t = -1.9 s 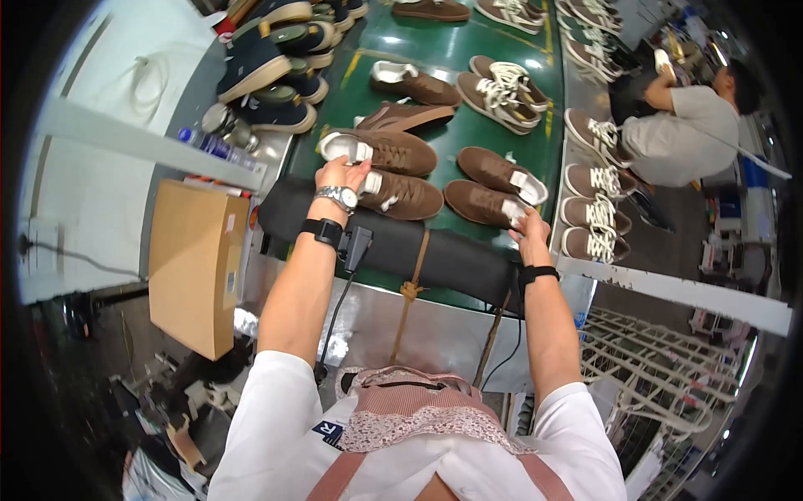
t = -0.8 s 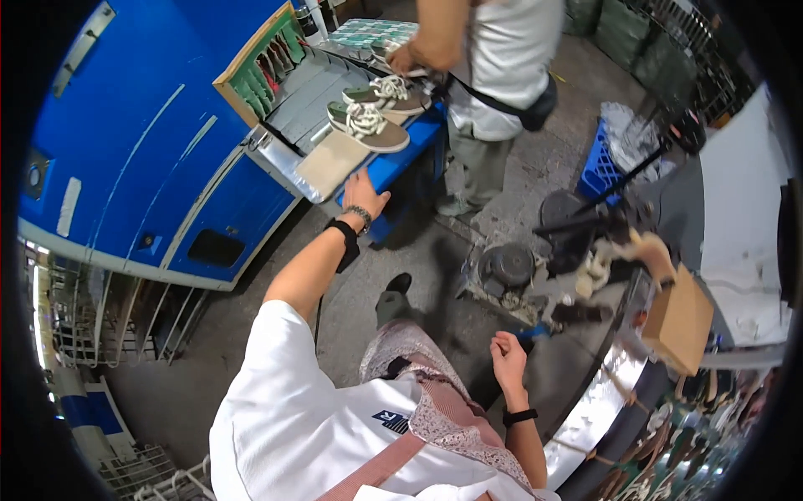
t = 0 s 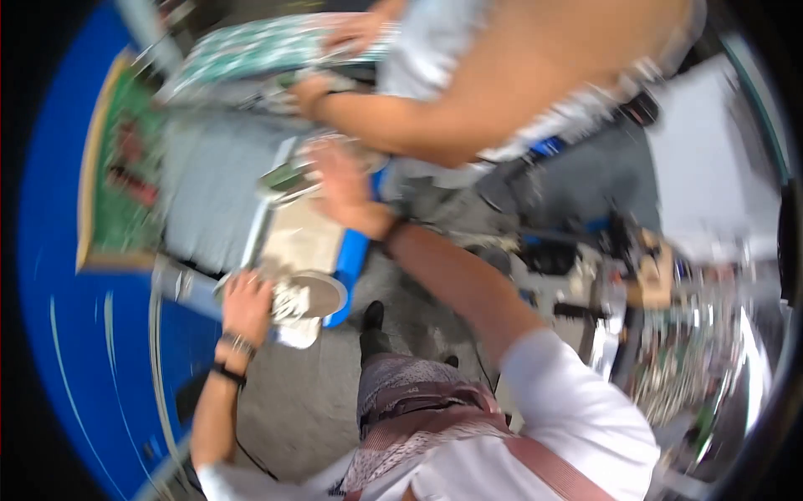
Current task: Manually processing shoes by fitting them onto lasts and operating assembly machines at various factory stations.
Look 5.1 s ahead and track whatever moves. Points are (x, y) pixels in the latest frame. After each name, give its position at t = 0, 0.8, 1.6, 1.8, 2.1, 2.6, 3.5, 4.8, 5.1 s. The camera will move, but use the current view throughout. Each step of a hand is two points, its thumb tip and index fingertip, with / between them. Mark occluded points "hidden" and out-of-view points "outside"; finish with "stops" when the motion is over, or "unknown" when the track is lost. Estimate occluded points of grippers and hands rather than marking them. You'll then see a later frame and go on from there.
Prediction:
brown sneaker with white laces and sole: (295, 296) (346, 321) (605, 379) (605, 379) (605, 379) (605, 379) (605, 379) (600, 383) (608, 343)
brown sneaker with white laces and sole: (311, 170) (588, 367) (621, 359) (615, 340) (612, 332) (610, 338) (556, 397) (613, 346) (613, 346)
green plastic shoe last: (286, 177) (601, 360) hidden hidden hidden hidden (602, 330) (582, 418) (582, 418)
green plastic shoe last: hidden hidden hidden hidden hidden hidden hidden (623, 365) (627, 333)
left hand: (264, 297)/(266, 284) (321, 346)/(308, 312) (591, 363)/(623, 343) (593, 343)/(617, 320) (597, 342)/(604, 310) (596, 325)/(601, 321) (535, 404)/(532, 377) (605, 375)/(601, 362) (598, 328)/(596, 327)
right hand: (317, 191)/(312, 150) (584, 367)/(592, 372) (622, 340)/(631, 316) (617, 318)/(635, 296) (607, 311)/(628, 282) (608, 325)/(626, 305) (615, 315)/(595, 309) (617, 376)/(614, 363) (623, 339)/(638, 318)

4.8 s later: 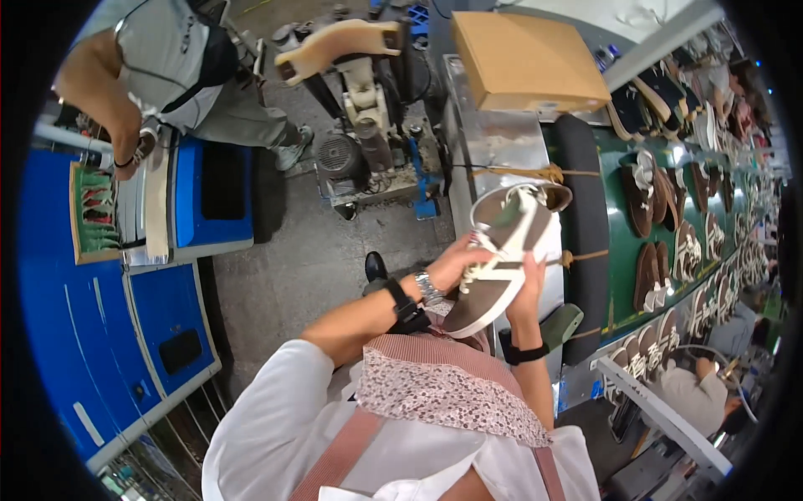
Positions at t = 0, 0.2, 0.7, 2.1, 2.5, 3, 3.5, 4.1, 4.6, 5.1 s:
brown sneaker with white laces and sole: (502, 269) (432, 183) (405, 159) (333, 281) (464, 246) (490, 225) (605, 244) (618, 277) (618, 277) hidden
brown sneaker with white laces and sole: (527, 199) (527, 199) (527, 199) (527, 199) (527, 199) (529, 191) (637, 240) (633, 270) (633, 270) hidden
green plastic shoe last: (558, 326) (558, 326) (558, 326) (558, 326) (558, 326) (558, 326) (558, 326) (568, 358) (532, 351) (375, 459)
green plastic shoe last: (504, 223) (398, 141) hidden (333, 159) (579, 282) (539, 322) (533, 320) (522, 320) (507, 351) (376, 418)
left hand: (494, 251)/(495, 230) (392, 164)/(423, 168) (375, 150)/(409, 154) (321, 278)/(325, 264) (472, 250)/(474, 209) (512, 228)/(523, 195) (615, 246)/(636, 244) (564, 315)/(567, 313) (513, 318)/(508, 310) (382, 416)/(402, 418)
right hand: (523, 252)/(532, 231) (417, 162)/(467, 119) (360, 145)/(401, 90) (310, 170)/(337, 135) (548, 304)/(595, 296) (543, 332)/(569, 336) (511, 340)/(527, 353) (522, 297)/(506, 294) (498, 335)/(483, 352) (371, 415)/(369, 406)

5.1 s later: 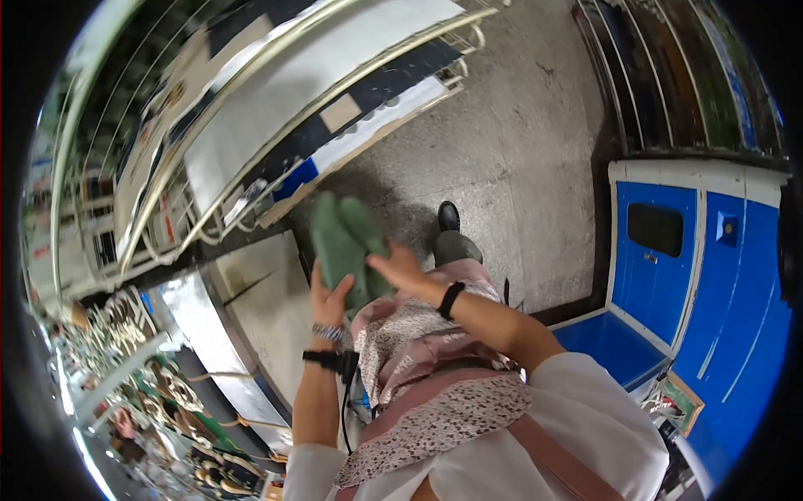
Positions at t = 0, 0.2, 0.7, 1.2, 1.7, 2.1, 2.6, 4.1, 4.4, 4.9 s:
green plastic shoe last: (336, 247) (405, 164) (412, 91) hidden hidden hidden hidden hidden hidden hidden
green plastic shoe last: (366, 233) (434, 140) hidden hidden hidden hidden hidden hidden hidden hidden
brown sneaker with white laces and sole: (596, 437) (596, 437) (596, 437) (596, 437) (596, 437) (590, 425) (446, 493) outside outside outside
green plastic shoe last: hidden hidden hidden hidden (620, 437) (625, 424) outside hidden hidden outside
left hand: (350, 277)/(325, 255) (407, 188)/(385, 162) (415, 107)/(400, 80) (389, 229)/(377, 226) (545, 420)/(544, 433) (601, 410)/(598, 421) (461, 487)/outside outside/(364, 496) (384, 500)/(363, 492) (377, 500)/(371, 489)
right hand: (370, 258)/(380, 243) (431, 166)/(450, 154) (407, 79)/(409, 68) (424, 169)/(421, 157) (402, 344)/(392, 337) (458, 419)/(450, 411) (425, 483)/(447, 473) outside outside outside/(340, 497)

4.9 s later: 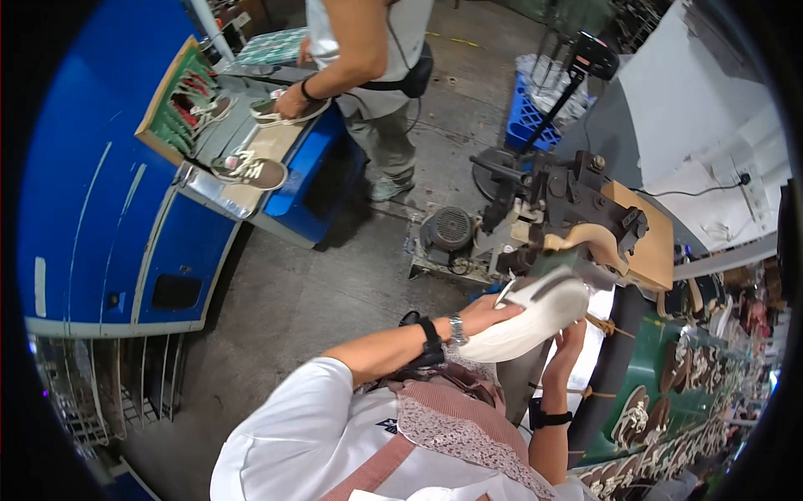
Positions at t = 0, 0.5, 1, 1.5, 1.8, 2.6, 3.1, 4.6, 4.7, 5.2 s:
brown sneaker with white laces and sole: (527, 319) (485, 327) (571, 355) stops
brown sneaker with white laces and sole: (251, 172) (251, 172) (251, 172) (251, 166) (263, 182) (536, 346) (575, 289) (539, 298) (505, 296) (458, 338)
green plastic shoe last: (552, 263) (574, 319) (560, 414) stops
green plastic shoe last: (223, 164) (223, 164) (223, 162) (223, 159) (284, 186) (553, 306) hidden hidden (561, 244) (560, 306)
left hand: (518, 310)/(521, 306) (474, 335)/(476, 313) (543, 358)/(562, 349) (287, 189)/(289, 171) (259, 175)/(261, 168) (485, 334)/(531, 324) (541, 274)/(553, 261) (496, 255)/(519, 268) (477, 267)/(497, 280) (462, 343)/(465, 318)
right hand: (578, 317)/(572, 303) (589, 318)/(560, 301) (551, 410)/(568, 418) (535, 399)/(553, 397) (485, 405)/(509, 401) (541, 330)/(540, 311) (552, 265)/(595, 246) (527, 300)/(572, 286) (545, 292)/(551, 281) (549, 325)/(570, 295)

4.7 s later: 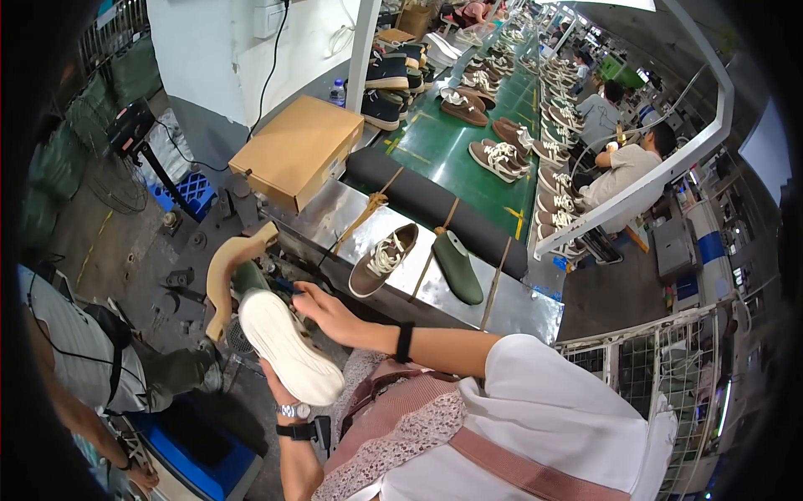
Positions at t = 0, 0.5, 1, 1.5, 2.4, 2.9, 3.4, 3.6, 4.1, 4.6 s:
brown sneaker with white laces and sole: (384, 259) (384, 259) (382, 254) (434, 173) (502, 161) stops
brown sneaker with white laces and sole: (290, 347) (335, 385) (400, 289) (438, 204) (493, 174) stops
green plastic shoe last: (457, 267) (457, 267) (457, 267) (470, 278) (460, 299) (486, 452) (491, 482) hidden hidden hidden
green plastic shoe last: (248, 278) (306, 298) (453, 270) (447, 258) (484, 332) (483, 478) (492, 500) hidden hidden hidden
left hand: (261, 364)/(282, 339) (341, 383)/(320, 369) (400, 294)/(380, 265) (437, 202)/(445, 176) (463, 314)/(455, 319) (485, 461)/(490, 452) (485, 486)/(499, 483) (479, 486)/(486, 485) (465, 495)/(465, 496) outside
right hand: (290, 311)/(287, 291) (320, 320)/(305, 274) (471, 276)/(485, 250) (442, 274)/(454, 257) (473, 332)/(466, 344) (484, 477)/(467, 477) (492, 498)/(482, 495) (460, 496)/(451, 496) (272, 497)/(253, 492) outside/(187, 500)

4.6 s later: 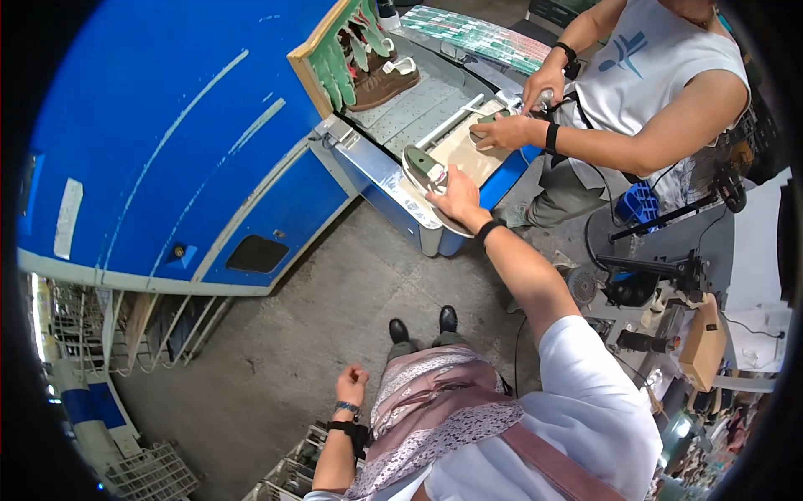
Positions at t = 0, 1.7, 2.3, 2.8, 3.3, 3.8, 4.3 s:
brown sneaker with white laces and sole: (434, 190) (453, 215) (416, 247) (502, 379) (605, 421) (669, 390) (669, 367)
pair of brown suede shoes: (381, 83) (390, 96) (600, 438) (652, 469) (675, 435) stops
green plastic shoe last: (420, 162) hidden hidden hidden hidden (692, 366) hidden
left hand: (365, 373)/(361, 369) (426, 208)/(435, 197) (391, 258)/(397, 224) (481, 394)/(490, 367) (593, 418)/(615, 408) (643, 390)/(676, 371) (642, 371)/(652, 350)
right hand: (430, 196)/(446, 173) (445, 104)/(449, 102) (592, 452)/(589, 446) (660, 462)/(659, 457) (636, 409)/(624, 399) (670, 388)/(687, 371) (665, 368)/(691, 344)

